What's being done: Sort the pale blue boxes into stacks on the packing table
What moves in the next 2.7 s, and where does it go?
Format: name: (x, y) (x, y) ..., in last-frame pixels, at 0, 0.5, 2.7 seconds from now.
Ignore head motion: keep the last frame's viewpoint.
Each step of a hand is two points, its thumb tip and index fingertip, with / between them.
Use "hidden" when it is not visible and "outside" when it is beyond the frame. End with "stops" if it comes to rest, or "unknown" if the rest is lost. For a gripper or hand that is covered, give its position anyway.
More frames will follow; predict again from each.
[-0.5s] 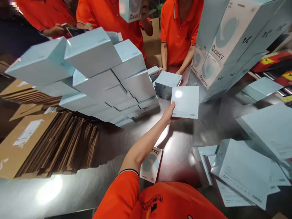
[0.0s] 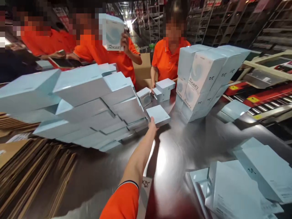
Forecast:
left hand: (154, 116)/(156, 119) (224, 69)/(213, 49) (144, 143)/(145, 137)

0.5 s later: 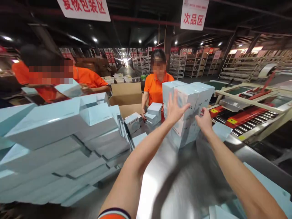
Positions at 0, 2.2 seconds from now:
left hand: (195, 101)/(183, 85) (123, 185)/(126, 175)
right hand: (196, 115)/(201, 107) (143, 181)/(147, 171)

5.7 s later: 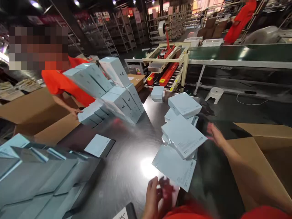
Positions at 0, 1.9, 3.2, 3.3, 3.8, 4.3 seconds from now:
small pale blue box: hidden (106, 94) (101, 177) (101, 176) (89, 173) (99, 167)
left hand: (161, 172)/(162, 176) (121, 99)/(112, 94) (107, 183)/(103, 179) (108, 182)/(104, 178) (96, 179)/(101, 174) (101, 174)/(103, 172)
right hand: (210, 125)/(206, 124) (139, 89)/(140, 91) (135, 143)/(137, 144) (135, 145)/(137, 146) (133, 146)/(134, 141) (118, 132)/(120, 126)

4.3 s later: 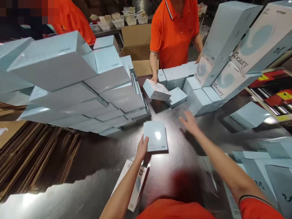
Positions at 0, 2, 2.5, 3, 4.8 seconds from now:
small pale blue box: (155, 136) (158, 131) (164, 145) stops
large pale blue box: (229, 80) hidden (162, 124) stops
large pale blue box: (266, 38) (266, 38) (266, 38) (261, 45) (242, 101)
left hand: (148, 136)/(147, 133) (151, 122)/(150, 116) (135, 129)/(133, 121) (166, 141)/(167, 127) (156, 140)/(155, 130)

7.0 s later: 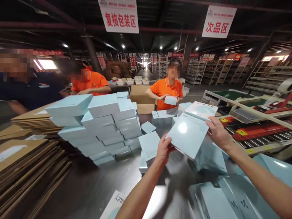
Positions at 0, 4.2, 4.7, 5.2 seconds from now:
bunch of small pale blue boxes: hidden (183, 125) (183, 135) (154, 173)
left hand: (173, 136)/(172, 133) (174, 140)/(171, 139) (166, 139)/(173, 142) (138, 158)/(138, 157)
right hand: (207, 128)/(204, 122) (193, 120)/(193, 122) (182, 127)/(180, 127) (154, 191)/(152, 168)

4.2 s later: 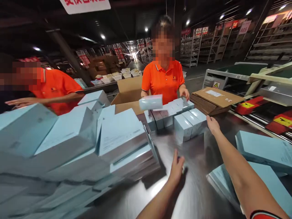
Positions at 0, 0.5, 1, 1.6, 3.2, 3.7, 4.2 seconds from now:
bunch of small pale blue boxes: (190, 125) (198, 152) outside outside hidden hidden outside
left hand: (183, 156)/(176, 151) (169, 159)/(181, 160) outside/(125, 204) outside unknown
right hand: (206, 115)/(206, 117) (199, 148)/(192, 141) outside outside unknown

